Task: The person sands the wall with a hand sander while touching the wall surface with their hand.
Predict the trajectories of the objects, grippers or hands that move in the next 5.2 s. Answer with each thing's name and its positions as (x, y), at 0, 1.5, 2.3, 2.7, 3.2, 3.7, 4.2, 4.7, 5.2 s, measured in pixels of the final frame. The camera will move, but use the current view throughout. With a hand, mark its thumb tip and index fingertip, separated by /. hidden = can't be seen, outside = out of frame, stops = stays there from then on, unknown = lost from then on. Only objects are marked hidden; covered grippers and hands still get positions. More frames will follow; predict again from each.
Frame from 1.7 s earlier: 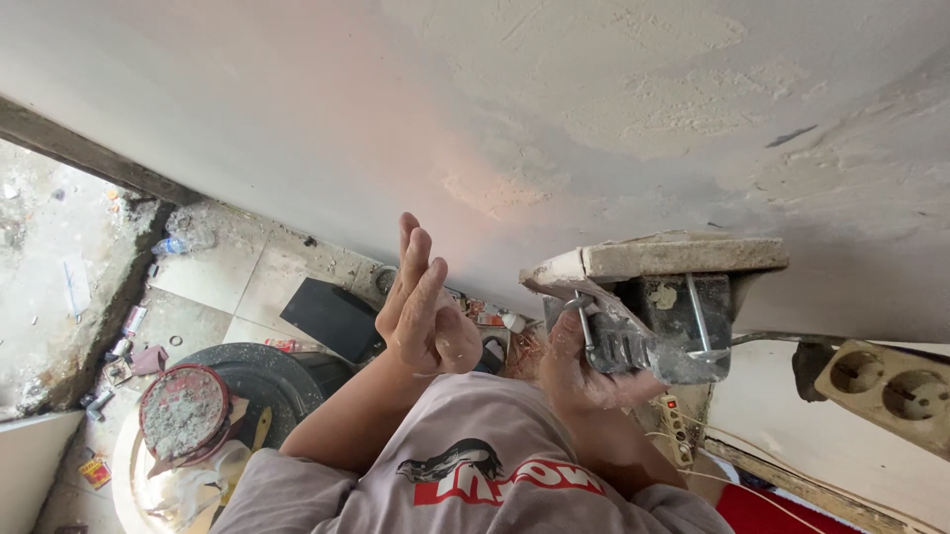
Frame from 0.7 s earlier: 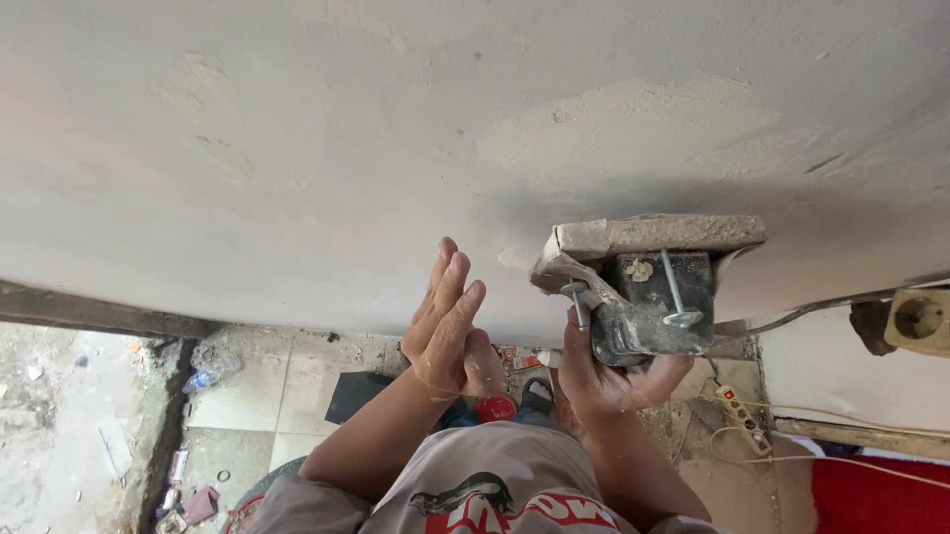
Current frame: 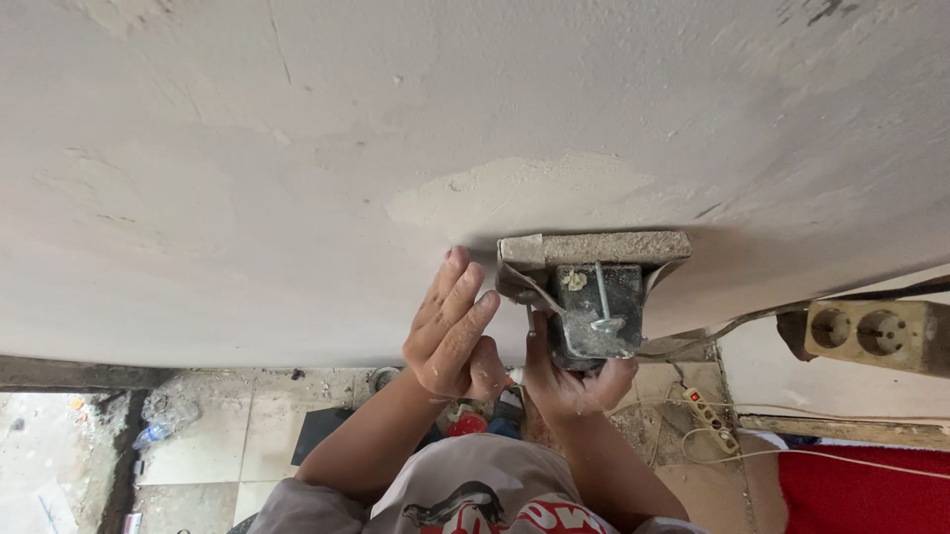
hand sander with clamped sandpaper: (594, 285) (576, 288) (612, 283) (636, 258) (645, 271) (599, 287) (590, 276) (566, 265) (552, 253)
left hand: (469, 329)/(489, 287) (451, 318)/(466, 277) (451, 312)/(472, 280) (442, 314)/(454, 270) (445, 323)/(455, 274) (447, 327)/(466, 287) (505, 353)/(529, 323) (590, 368)/(534, 335) (570, 333)/(524, 318)
right hand: (538, 312)/(604, 314) (517, 302)/(612, 293) (543, 319)/(636, 328) (546, 306)/(654, 321) (555, 309)/(675, 322) (529, 310)/(620, 320) (512, 312)/(604, 297) (509, 339)/(566, 315) (581, 368)/(588, 331)

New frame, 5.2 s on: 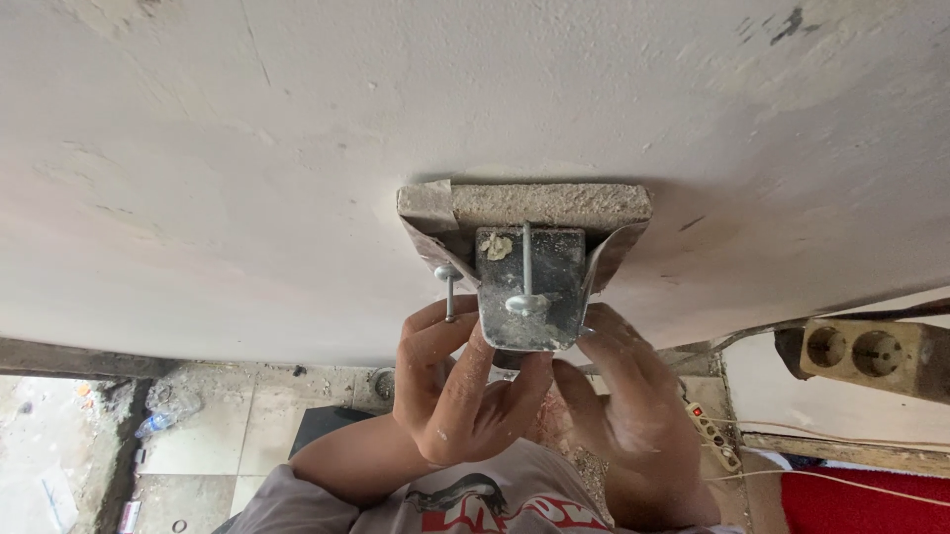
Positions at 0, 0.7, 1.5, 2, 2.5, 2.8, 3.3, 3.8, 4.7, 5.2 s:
hand sander with clamped sandpaper: (527, 252) (523, 270) (542, 218) (558, 238) (542, 258) (550, 240) (530, 252) (520, 285) (529, 282) (507, 286)
left hand: (544, 333)/(492, 313) (550, 369)/(478, 301) (525, 304)/(478, 274) (508, 313)/(489, 278) (515, 314)/(488, 282) (512, 310)/(488, 280) (507, 324)/(470, 296) (512, 329)/(469, 313) (518, 330)/(489, 309) (502, 333)/(477, 318)
right hand: (556, 369)/(563, 332) (705, 242)/(688, 224) (683, 250)/(680, 207) (650, 262)/(693, 220) (671, 271)/(696, 224) (675, 256)/(693, 223) (663, 269)/(671, 218) (646, 298)/(665, 250) (629, 276)/(668, 248) (622, 282)/(675, 260)

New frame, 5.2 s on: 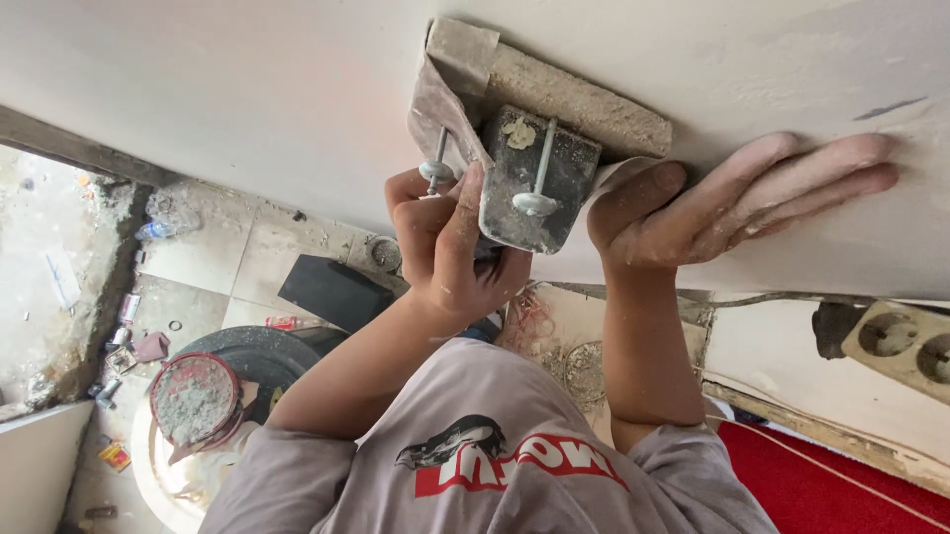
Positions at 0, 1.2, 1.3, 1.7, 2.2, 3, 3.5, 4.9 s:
hand sander with clamped sandpaper: (534, 139) (489, 196) (478, 208) (483, 218) (471, 224) (485, 220) (485, 210) (486, 223)
left hand: (513, 207)/(480, 171) (473, 251)/(443, 220) (474, 247)/(442, 215) (495, 264)/(446, 224) (474, 251)/(442, 228) (490, 273)/(439, 240) (489, 267)/(447, 232) (482, 255)/(452, 229)
right hand: (693, 174)/(797, 145) (593, 202)/(649, 184) (628, 206)/(665, 174) (629, 215)/(667, 187) (612, 224)/(658, 189) (607, 231)/(646, 200) (608, 231)/(654, 198) (624, 232)/(647, 194)

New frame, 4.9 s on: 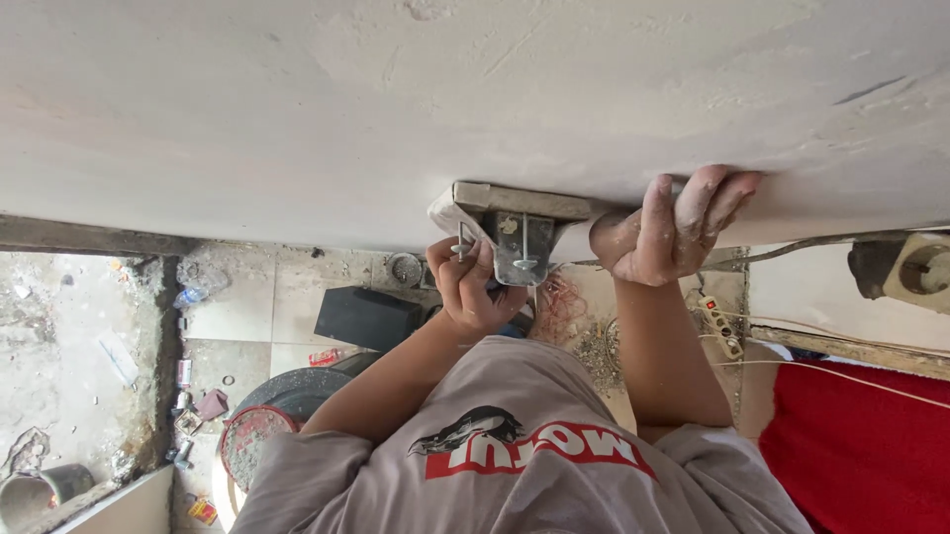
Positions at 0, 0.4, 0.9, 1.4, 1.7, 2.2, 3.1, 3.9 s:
hand sander with clamped sandpaper: (517, 227) (517, 232) (520, 233) (520, 220) (513, 225) (523, 224) (515, 230) (497, 259)
left hand: (517, 257)/(487, 239) (518, 253)/(490, 239) (524, 262)/(493, 244) (515, 255)/(491, 238) (521, 254)/(489, 236) (538, 248)/(497, 230) (509, 261)/(492, 243) (489, 301)/(471, 279)

